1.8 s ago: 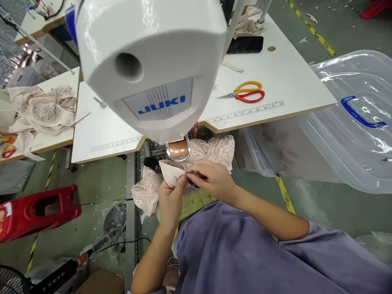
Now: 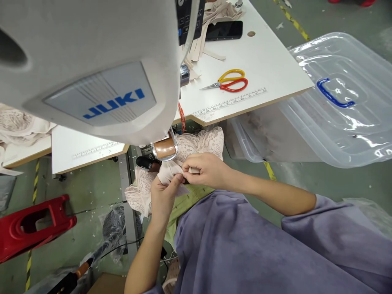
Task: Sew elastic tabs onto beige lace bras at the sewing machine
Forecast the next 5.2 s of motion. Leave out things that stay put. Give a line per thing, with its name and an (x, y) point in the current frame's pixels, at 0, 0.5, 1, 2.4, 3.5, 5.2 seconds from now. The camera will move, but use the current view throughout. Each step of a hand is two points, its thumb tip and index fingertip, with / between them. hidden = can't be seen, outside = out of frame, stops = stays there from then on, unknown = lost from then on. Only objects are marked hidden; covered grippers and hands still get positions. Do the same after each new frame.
beige lace bra: (178, 166) (177, 165) (180, 163) (163, 156) (170, 153) (177, 150)
left hand: (181, 173)/(182, 178) (183, 176)/(184, 173) (185, 175)/(186, 179) (168, 172)/(166, 151) (165, 167)/(166, 149) (175, 161)/(162, 140)
right hand: (185, 173)/(187, 177) (191, 172)/(189, 168) (189, 174)/(186, 174) unknown

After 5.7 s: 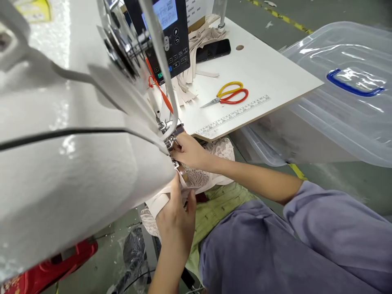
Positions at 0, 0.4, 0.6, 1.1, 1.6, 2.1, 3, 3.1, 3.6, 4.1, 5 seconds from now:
beige lace bra: (191, 178) (191, 182) (188, 187) (201, 187) (190, 200) (186, 198) (187, 200) (186, 201) (185, 198) (184, 196) (190, 192)
red and yellow handled scissors: (228, 95) (228, 95) (228, 95) (228, 95) (228, 95) (228, 95) (228, 95) (228, 95) (228, 95) (228, 95) (235, 108)
left hand: (185, 193)/(172, 173) (186, 195)/(152, 182) (209, 206)/(173, 191) (217, 236)/(215, 215) (190, 205)/(196, 215) (187, 211)/(194, 217) (196, 216)/(196, 228) (193, 213)/(195, 223) (192, 209)/(195, 222) (192, 206)/(196, 216) (181, 204)/(185, 212)
right hand: (168, 152)/(160, 145) (179, 159)/(177, 147) (191, 187)/(189, 176) (214, 221)/(217, 224) (199, 200)/(191, 193) (194, 206)/(191, 205) (195, 217)/(201, 214) (194, 214)/(197, 212) (199, 207)/(200, 206) (197, 205)/(196, 201) (235, 119)/(231, 111)

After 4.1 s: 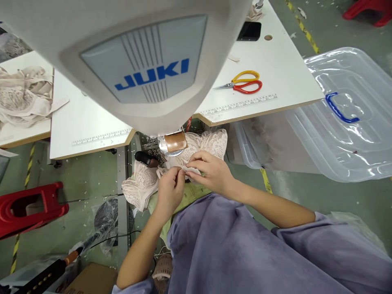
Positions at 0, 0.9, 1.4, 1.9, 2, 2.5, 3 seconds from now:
beige lace bra: (178, 161) (186, 156) (183, 163) (176, 165) (175, 164) stops
red and yellow handled scissors: (243, 83) (245, 95) (208, 179) (213, 181) (210, 181) (196, 179) (223, 122)
left hand: (183, 170)/(184, 180) (175, 164)/(176, 174) (177, 166)/(181, 176) (168, 169)/(173, 176) (168, 169)/(172, 177) (167, 169)/(170, 179) (164, 164)/(169, 172)
right hand: (188, 170)/(187, 167) (244, 101)/(243, 93) (209, 184)/(202, 172) (215, 190)/(206, 176) (212, 193)/(203, 177) (196, 184)/(187, 172) (220, 133)/(217, 123)

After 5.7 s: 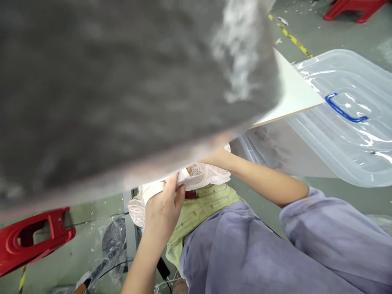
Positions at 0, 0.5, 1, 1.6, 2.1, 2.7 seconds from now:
beige lace bra: (187, 176) (198, 169) (198, 167) (203, 175) (214, 174) (207, 187)
left hand: (180, 186)/(175, 167) (180, 187)/(173, 167) (184, 184)/(180, 164) (187, 185)/(166, 159) unknown
right hand: (174, 141)/(175, 143) (183, 138)/(181, 134) (189, 139)/(187, 137) (192, 144)/(188, 141) (213, 173)/(208, 178) (218, 206)/(219, 206)

